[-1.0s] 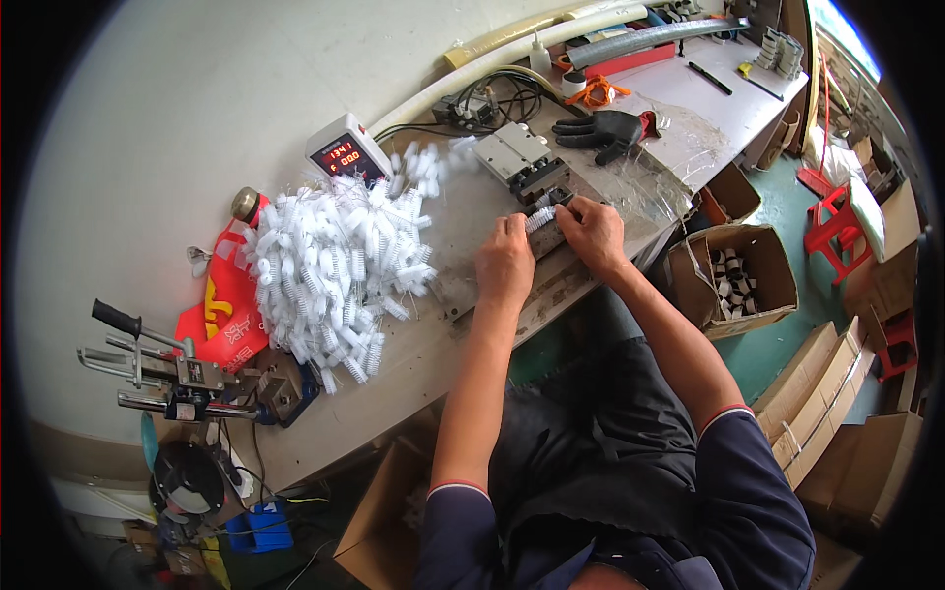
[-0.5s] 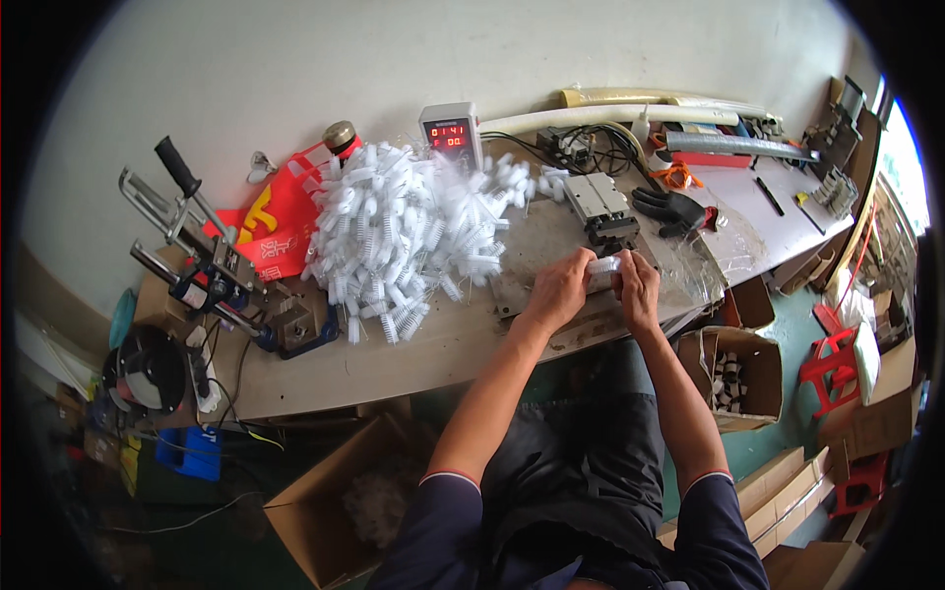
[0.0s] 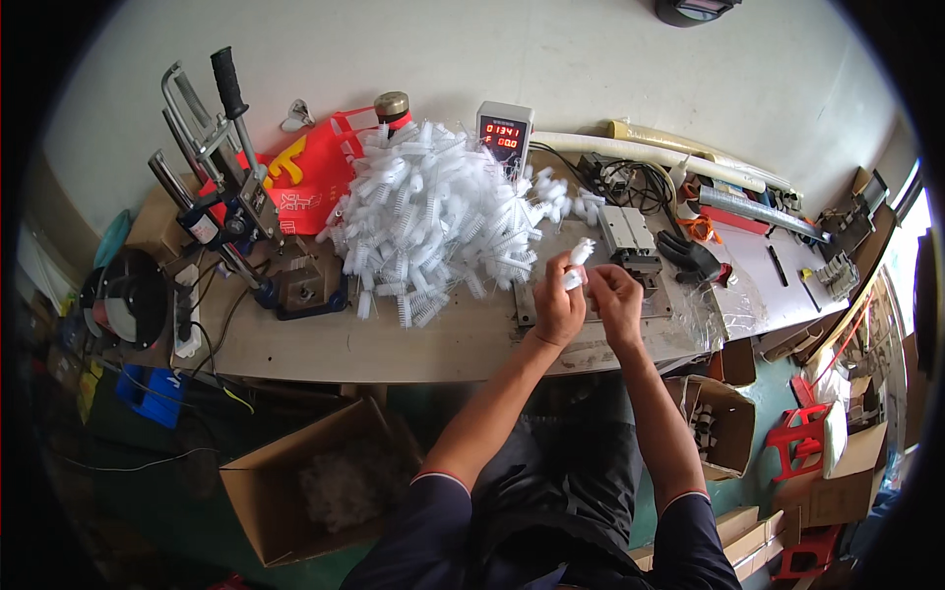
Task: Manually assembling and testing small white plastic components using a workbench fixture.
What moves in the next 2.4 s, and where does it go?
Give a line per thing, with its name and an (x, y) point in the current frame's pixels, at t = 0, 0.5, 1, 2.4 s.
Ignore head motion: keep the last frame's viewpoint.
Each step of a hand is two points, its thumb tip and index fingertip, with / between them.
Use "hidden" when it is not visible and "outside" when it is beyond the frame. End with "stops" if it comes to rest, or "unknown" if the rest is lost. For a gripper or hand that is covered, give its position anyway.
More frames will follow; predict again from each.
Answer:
white ribbed plastic component: (580, 255) (454, 289) (496, 281) (579, 253)
left hand: (573, 269)/(569, 258) (466, 275)/(472, 269) (504, 279)/(503, 274) (575, 255)/(572, 257)
right hand: (590, 273)/(586, 274) (524, 258)/(525, 255) (583, 283)/(585, 276) (630, 313)/(632, 316)

